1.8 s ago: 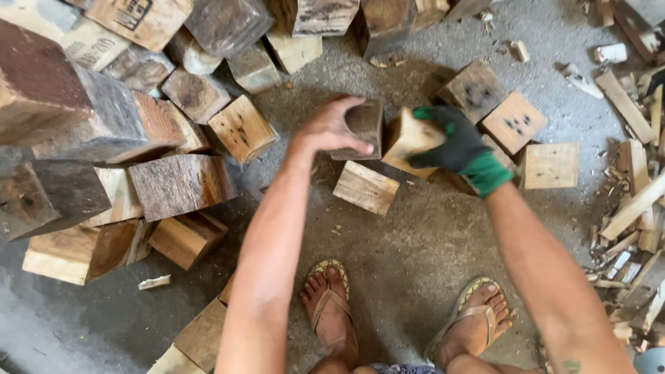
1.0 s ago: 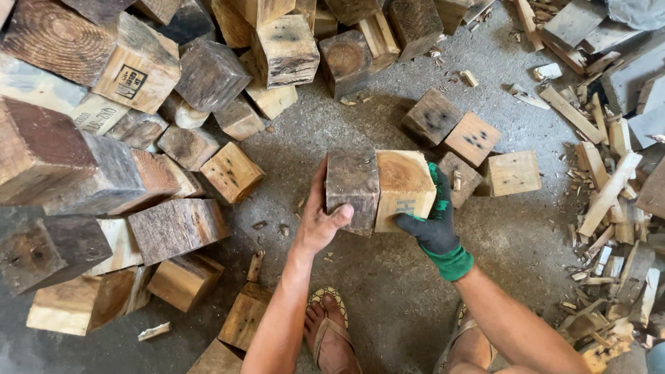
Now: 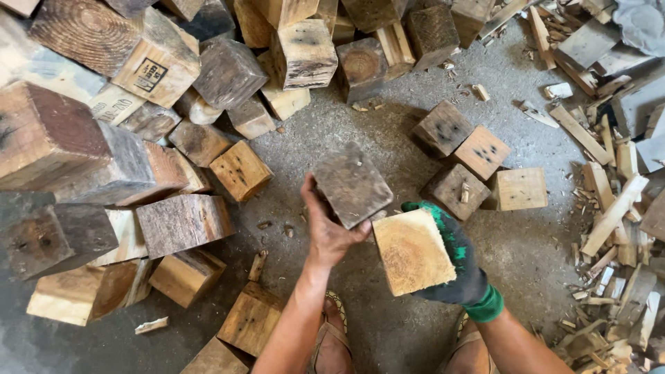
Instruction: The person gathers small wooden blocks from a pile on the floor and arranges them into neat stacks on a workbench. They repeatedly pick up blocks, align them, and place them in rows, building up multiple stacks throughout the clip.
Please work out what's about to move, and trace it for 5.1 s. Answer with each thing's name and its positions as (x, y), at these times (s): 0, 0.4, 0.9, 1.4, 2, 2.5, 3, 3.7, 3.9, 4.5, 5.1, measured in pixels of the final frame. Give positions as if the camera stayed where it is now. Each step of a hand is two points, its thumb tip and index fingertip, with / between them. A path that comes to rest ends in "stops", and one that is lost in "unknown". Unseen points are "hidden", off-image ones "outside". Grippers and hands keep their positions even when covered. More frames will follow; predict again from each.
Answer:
dark gray-brown wooden block: (351, 185) (363, 199) (365, 202) (359, 205) (336, 199) (352, 197) (422, 238) (434, 257) (434, 257) (439, 255) (352, 148)
pale yellow wooden block: (414, 250) (401, 269) (410, 267) (391, 275) (378, 268) (374, 255) (440, 307) (474, 275) (467, 273) (473, 273) (387, 166)
left hand: (371, 229)/(315, 171) (348, 246)/(321, 181) (346, 238)/(327, 180) (337, 246)/(319, 189) (286, 236)/(332, 215) (296, 219)/(353, 202) (396, 251)/(384, 212) (399, 280)/(425, 229) (400, 279)/(427, 232) (425, 287)/(417, 226) (347, 171)/(339, 123)
right hand: (417, 293)/(431, 211) (409, 306)/(413, 225) (420, 306)/(418, 228) (405, 310)/(404, 229) (387, 314)/(408, 205) (382, 300)/(405, 189) (439, 344)/(450, 259) (459, 288)/(484, 254) (451, 282)/(472, 247) (450, 297)/(481, 255) (389, 192)/(405, 141)

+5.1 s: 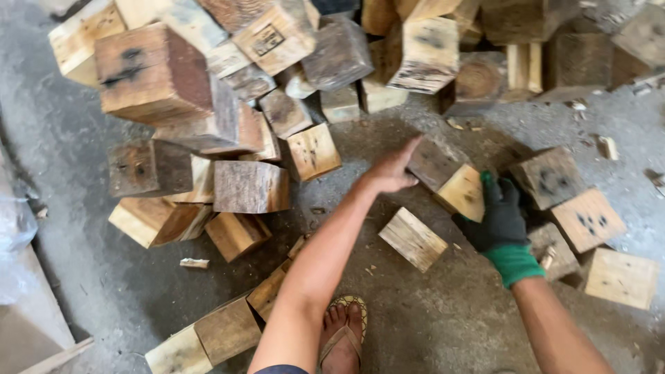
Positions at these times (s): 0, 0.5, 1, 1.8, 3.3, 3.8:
yellow wooden block with nail holes: (313, 152) (318, 148) (385, 132) (400, 139) hidden hidden
left hand: (418, 183)/(428, 131) (348, 165)/(290, 143) (395, 169)/(376, 115) (400, 176)/(387, 112) unknown
right hand: (456, 220)/(495, 173) (429, 265)/(456, 232) (436, 211)/(467, 167) (427, 203)/(475, 150) unknown

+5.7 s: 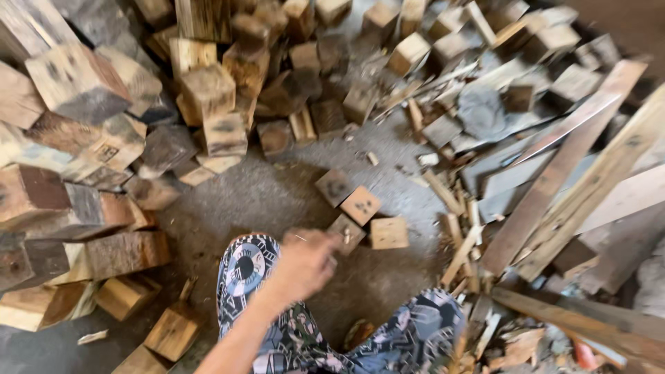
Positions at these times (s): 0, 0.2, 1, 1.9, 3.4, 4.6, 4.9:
brown weathered wooden block: (346, 234) (346, 234) (349, 236) (346, 241) (408, 249) (381, 227) (388, 234)
tan wooden block with small nail holes: (389, 233) (389, 233) (389, 233) (389, 233) (387, 229) (367, 286) (367, 286)
left hand: (331, 261)/(339, 237) (229, 233)/(221, 208) (268, 310)/(264, 286) (300, 274)/(302, 258) (357, 238)/(383, 195) (330, 226)/(355, 185) (343, 228)/(370, 194)

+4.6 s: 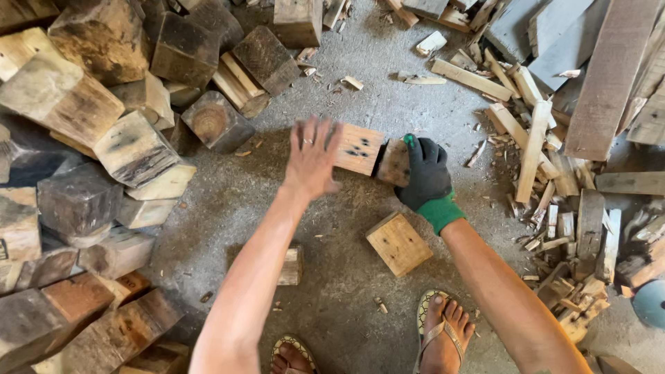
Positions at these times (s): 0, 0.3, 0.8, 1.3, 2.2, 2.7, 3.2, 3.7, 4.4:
gray wooden block with black nail stains: (312, 143) (323, 152) (362, 190) (356, 188) (368, 193) (368, 194) (339, 195) (334, 179) hidden
peach wooden block with black nail holes: (356, 150) (373, 159) (416, 199) (410, 197) (414, 198) (417, 196) (386, 191) (393, 183) hidden
brown weathered wooden block: (396, 163) (409, 167) (453, 205) (452, 204) (455, 205) (457, 203) (429, 192) (444, 185) hidden
left hand: (335, 191)/(340, 126) (353, 185)/(366, 128) (395, 226)/(407, 167) (358, 212)/(374, 155) (389, 227)/(399, 169) (391, 224)/(401, 166) (372, 225)/(366, 164) (371, 220)/(369, 148) unknown
right hand: (393, 186)/(409, 134) (403, 191)/(419, 140) (446, 226)/(460, 176) (443, 223)/(458, 175) (449, 234)/(462, 176) (433, 223)/(451, 175) (413, 213)/(416, 160) (421, 206)/(441, 140) unknown

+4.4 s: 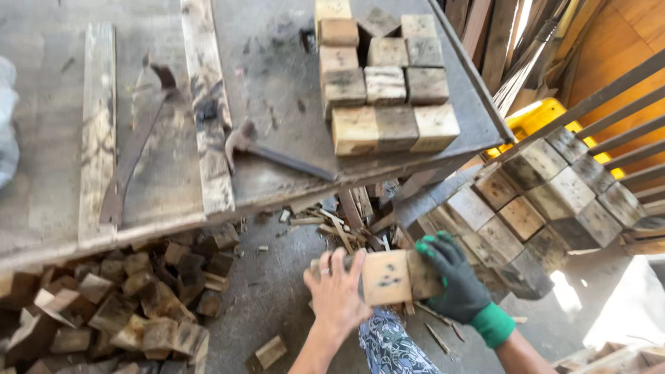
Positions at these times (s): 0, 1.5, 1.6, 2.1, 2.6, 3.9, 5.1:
gray wooden block with black nail stains: (335, 278) (359, 152) (358, 152) (357, 153) (356, 154) (356, 154) (362, 125)
peach wooden block with black nail holes: (386, 277) (381, 177) (380, 178) (380, 180) (382, 178) (390, 167) (392, 143)
brown weathered wooden block: (426, 273) (495, 97) (478, 84) (450, 92) (446, 93) (441, 149) (434, 127)
left hand: (366, 308)/(359, 255) (363, 214)/(363, 157) (362, 216)/(361, 157) (363, 218)/(361, 160) (364, 217)/(363, 159) (377, 212)/(354, 146) (371, 152)/(326, 132)
right hand: (420, 295)/(422, 243) (468, 153)/(498, 101) (456, 127)/(480, 81) (440, 130)/(441, 89) (437, 131)/(438, 88) (417, 192)/(430, 151) (413, 177)/(444, 125)

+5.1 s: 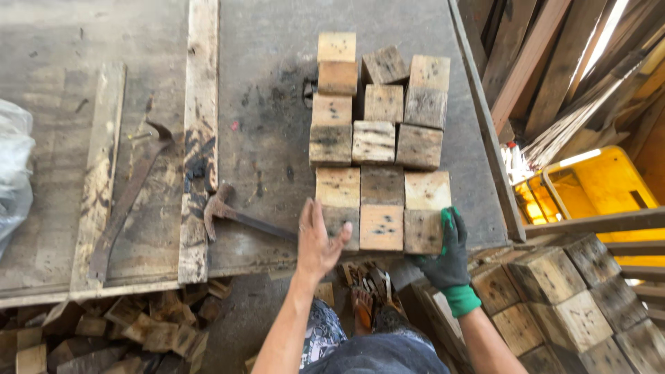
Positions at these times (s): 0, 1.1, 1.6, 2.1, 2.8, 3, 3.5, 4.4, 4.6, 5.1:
peach wooden block with black nail holes: (381, 228) (390, 246) stops
brown weathered wooden block: (424, 231) (437, 265) (438, 264) (425, 237) stops
gray rough-grained wooden block: (384, 65) (384, 65) (396, 50) (399, 61) (383, 76) (390, 72) stops
light yellow wooden block with nail holes: (337, 47) (337, 47) (337, 47) (337, 47) (350, 70) (352, 68) stops
orange-brown wooden block: (337, 78) (337, 78) (337, 78) (337, 78) (337, 78) (337, 78) (342, 87) (331, 85) (316, 77) (293, 113)
pinkish wooden block with nail holes: (331, 110) (331, 110) (331, 110) (331, 110) (331, 110) (331, 110) (331, 110) (331, 110) (331, 110) (338, 127)
left hand: (358, 232)/(320, 194) (403, 101)/(387, 61) (405, 83)/(412, 44) (400, 74)/(394, 59) (360, 76)/(349, 62) (363, 70)/(343, 45) (348, 112)/(333, 99) (326, 104)/(320, 95) (306, 94)/(303, 89) (281, 137)/(274, 125)
right hand: (406, 257)/(447, 211) (430, 309)/(463, 275) (434, 318)/(465, 270) (453, 116)/(484, 110) (418, 95)/(457, 84) (424, 93)/(462, 79) (452, 152)/(464, 145) stops

